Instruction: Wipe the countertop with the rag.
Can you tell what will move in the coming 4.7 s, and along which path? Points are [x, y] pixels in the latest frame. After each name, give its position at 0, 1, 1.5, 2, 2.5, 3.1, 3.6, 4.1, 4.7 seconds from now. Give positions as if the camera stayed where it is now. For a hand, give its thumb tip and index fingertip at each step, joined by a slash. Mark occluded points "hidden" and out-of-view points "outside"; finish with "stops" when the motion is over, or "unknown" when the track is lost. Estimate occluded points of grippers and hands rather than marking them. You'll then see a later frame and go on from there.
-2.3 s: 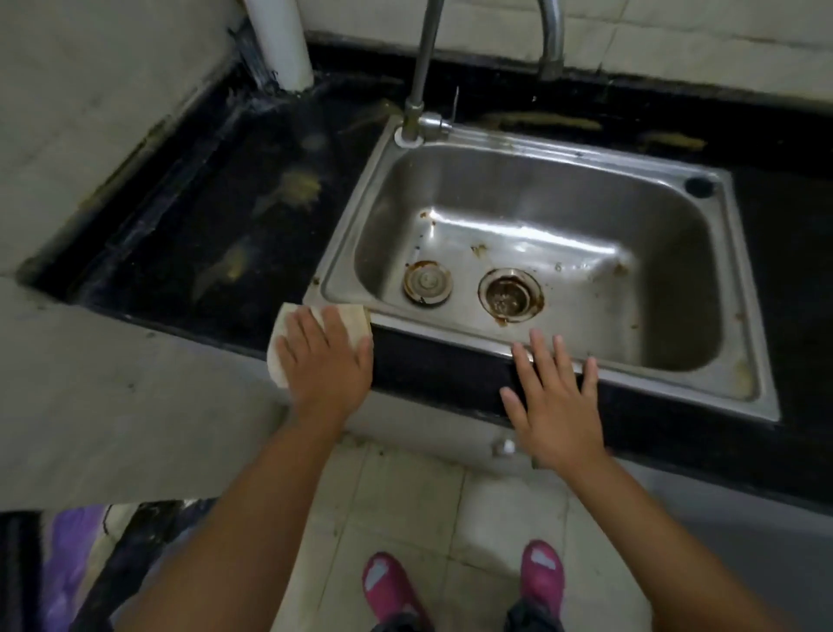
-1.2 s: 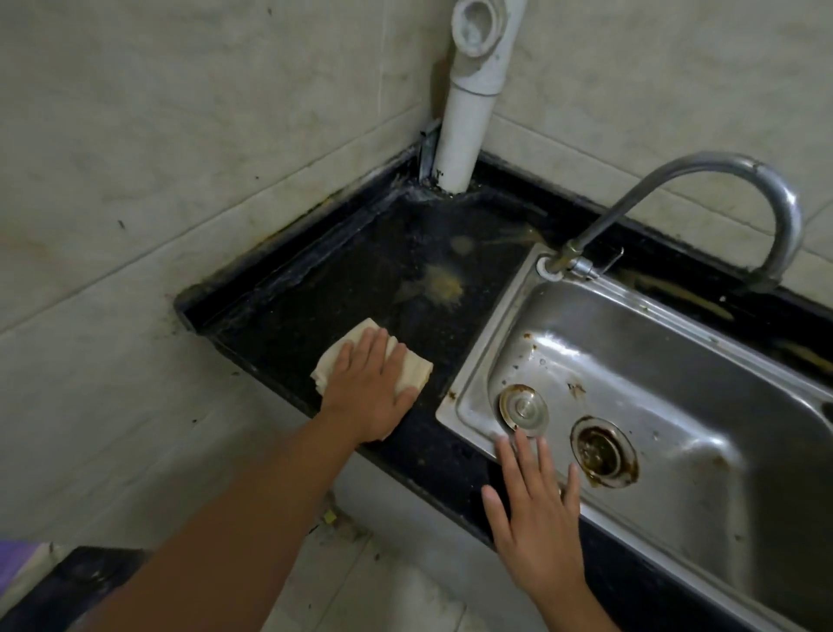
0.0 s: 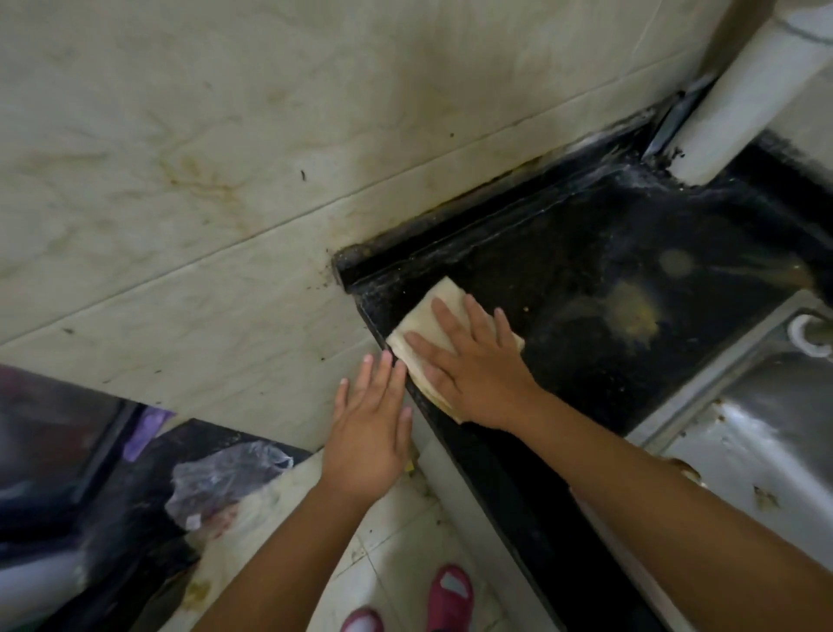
folded beige rag: [450, 344] [599, 291] [546, 273] [424, 342] [610, 303] [718, 279] [563, 325] [557, 239] [589, 247]
left hand: [404, 406]/[394, 371] [494, 367]/[452, 330] [481, 369]/[444, 348] [358, 387]/[320, 344] [448, 368]/[426, 323] [504, 343]/[470, 297] [483, 345]/[457, 329] stops
right hand: [422, 362]/[402, 323] [567, 283]/[576, 251] [522, 274]/[531, 241] [414, 353]/[387, 321] [582, 298]/[592, 271] [687, 277]/[699, 255] [566, 340]/[526, 303] [533, 242]/[531, 212] [563, 248]/[563, 216]

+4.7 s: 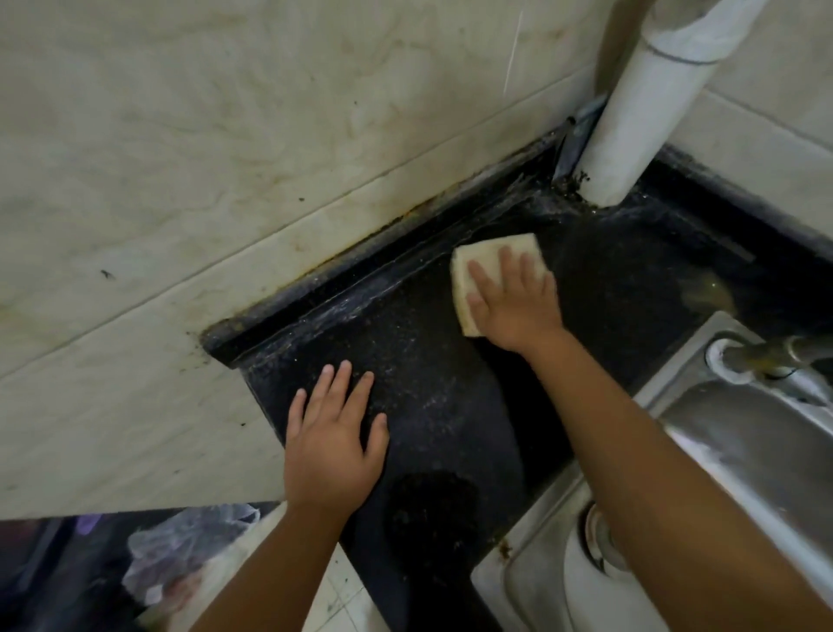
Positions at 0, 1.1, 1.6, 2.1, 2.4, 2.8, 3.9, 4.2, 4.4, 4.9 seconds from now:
folded beige rag: [501, 283] [708, 269] [634, 258] [736, 313] [733, 283] [628, 293] [579, 352] [589, 350] [588, 351] [719, 439]
left hand: [376, 410]/[362, 386] [515, 298]/[505, 287] [521, 299]/[509, 283] [512, 305]/[498, 300] [511, 311]/[505, 295] [511, 312]/[497, 306] [537, 308]/[526, 294] [627, 380]/[626, 315] [613, 370]/[616, 335] [756, 451]/[735, 427]
right hand: [469, 289]/[470, 254] [669, 255]/[706, 246] [613, 255]/[632, 234] [692, 290]/[750, 308] [692, 261]/[745, 266] [598, 286]/[644, 270] [589, 366]/[573, 375] [641, 498]/[638, 483] [658, 590]/[675, 542] outside

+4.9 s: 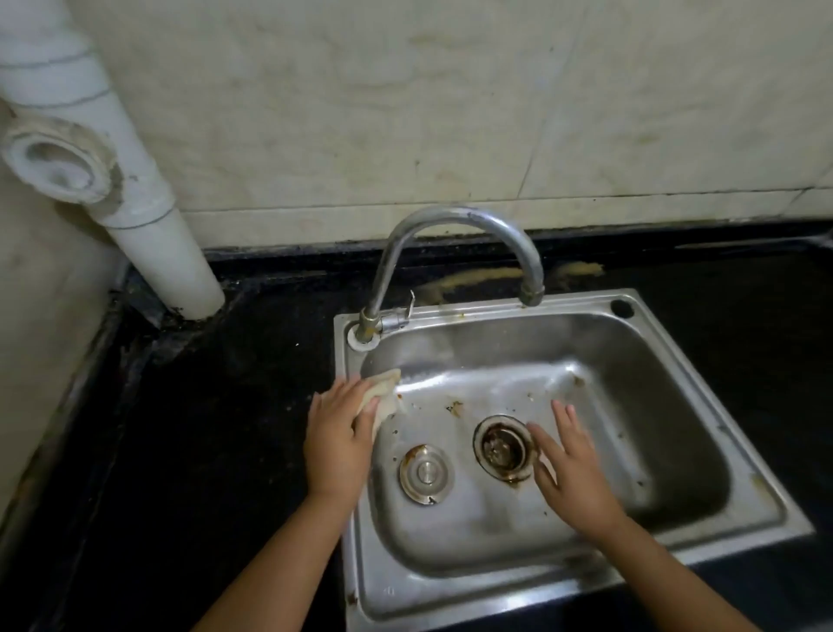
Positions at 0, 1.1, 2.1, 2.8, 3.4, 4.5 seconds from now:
folded beige rag: [368, 401] [591, 272] [594, 269] [603, 272] [601, 276] [588, 277]
left hand: [377, 396]/[374, 382] [611, 276]/[593, 267] [603, 290]/[592, 284] [625, 268]/[608, 255] [626, 278]/[614, 257] [615, 278]/[606, 259]
right hand: [535, 471]/[526, 439] [692, 295]/[663, 282] [676, 297]/[670, 277] [674, 300]/[665, 285] [670, 309]/[660, 310] [670, 302]/[666, 280]

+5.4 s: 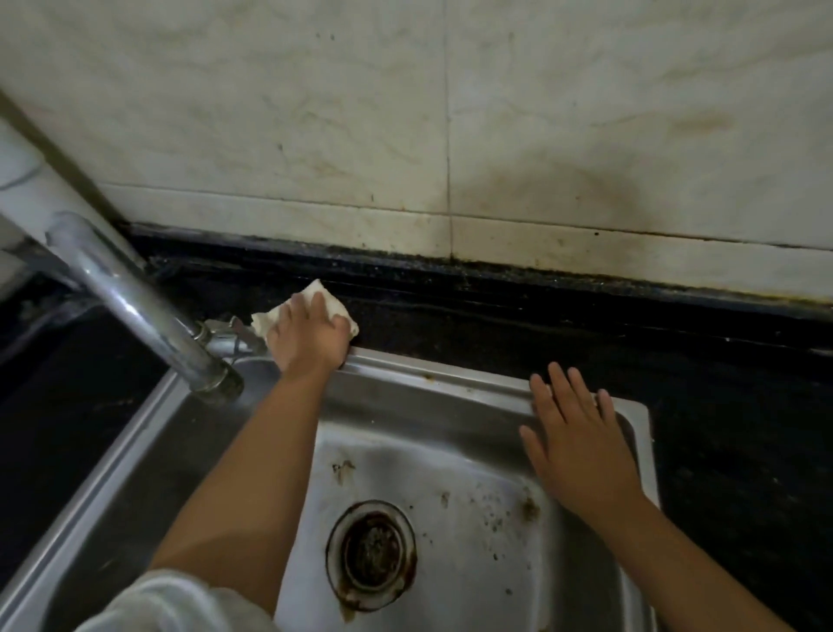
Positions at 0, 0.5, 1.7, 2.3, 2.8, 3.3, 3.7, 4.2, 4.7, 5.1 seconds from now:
folded beige rag: [305, 319] [391, 325] [446, 340] [361, 326] [375, 326] [308, 314] [395, 325] [609, 362] [354, 323] [291, 312]
left hand: [334, 313]/[314, 290] [429, 315]/[412, 287] [489, 340]/[464, 306] [400, 316]/[367, 294] [414, 315]/[383, 290] [351, 294]/[308, 284] [437, 315]/[407, 287] [666, 384]/[655, 334] [391, 312]/[357, 291] [327, 295]/[289, 284]
right hand: [524, 437]/[544, 424] [560, 439]/[569, 361] [673, 435]/[685, 392] [537, 414]/[547, 398] [534, 415]/[548, 395] [532, 402]/[550, 403] [530, 394]/[538, 348] [693, 447]/[709, 399] [541, 389]/[538, 341] [502, 392]/[521, 394]

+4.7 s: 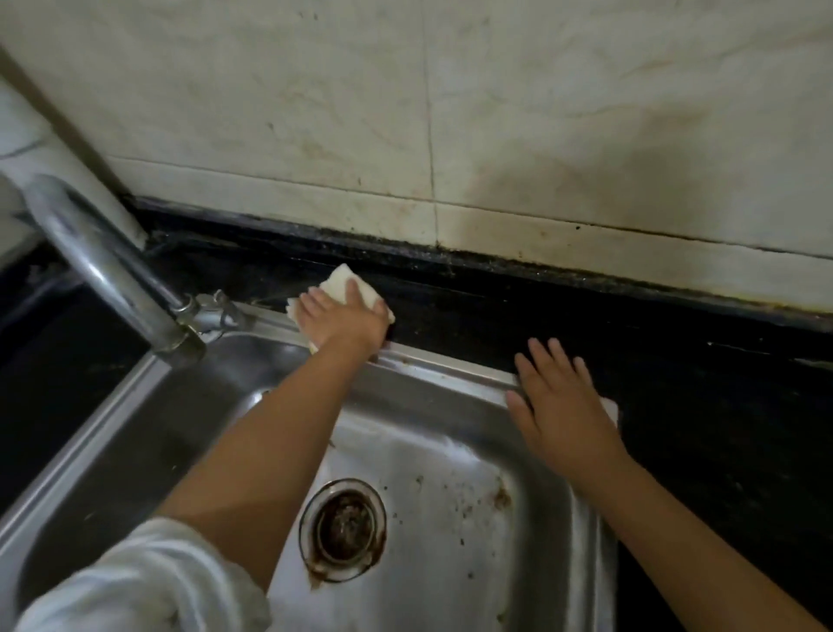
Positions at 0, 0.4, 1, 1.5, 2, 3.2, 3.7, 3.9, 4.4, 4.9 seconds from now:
folded beige rag: [340, 306] [281, 293] [344, 308] [277, 286] [419, 320] [367, 302] [280, 289] [306, 306] [285, 489] [169, 509]
left hand: [376, 298]/[345, 276] [316, 278]/[281, 266] [374, 299]/[355, 276] [309, 274]/[280, 275] [451, 315]/[441, 285] [399, 300]/[381, 279] [310, 280]/[289, 277] [323, 300]/[322, 288] [274, 467]/[293, 448] [170, 463]/[196, 460]
right hand: [508, 379]/[514, 333] [475, 381]/[499, 386] [496, 373]/[501, 328] [512, 383]/[498, 322] [502, 389]/[502, 346] [553, 398]/[571, 358] [501, 385]/[516, 413] [505, 398]/[525, 400] [419, 475]/[437, 395] [282, 482]/[299, 446]

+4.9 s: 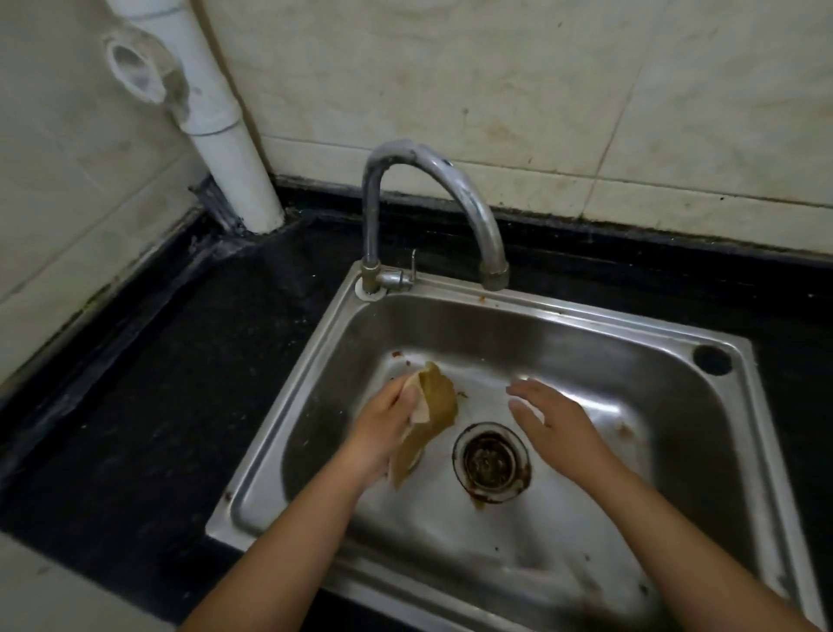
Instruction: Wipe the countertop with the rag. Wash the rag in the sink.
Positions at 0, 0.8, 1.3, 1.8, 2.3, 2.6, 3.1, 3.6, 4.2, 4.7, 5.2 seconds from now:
folded beige rag: [423, 417] [547, 301] [489, 277] [439, 258] [496, 286] [491, 337] [496, 361] [477, 354] [484, 389] [482, 368] [508, 395]
left hand: [420, 382]/[437, 380] [390, 325]/[397, 319] [358, 337]/[343, 297] [363, 327]/[347, 294] [362, 329]/[348, 292] [364, 333]/[352, 298] [427, 267]/[422, 228] [413, 282]/[422, 250] [441, 380]/[445, 380] [464, 347]/[470, 343] [497, 350]/[510, 359]
right hand: [507, 397]/[500, 375] [568, 275]/[557, 273] [468, 281]/[475, 263] [429, 271]/[421, 248] [482, 295]/[478, 261] [497, 345]/[481, 328] [510, 339]/[497, 322] [504, 337]/[495, 319] [507, 361]/[500, 363] [513, 391]/[504, 370] [517, 364]/[509, 351]

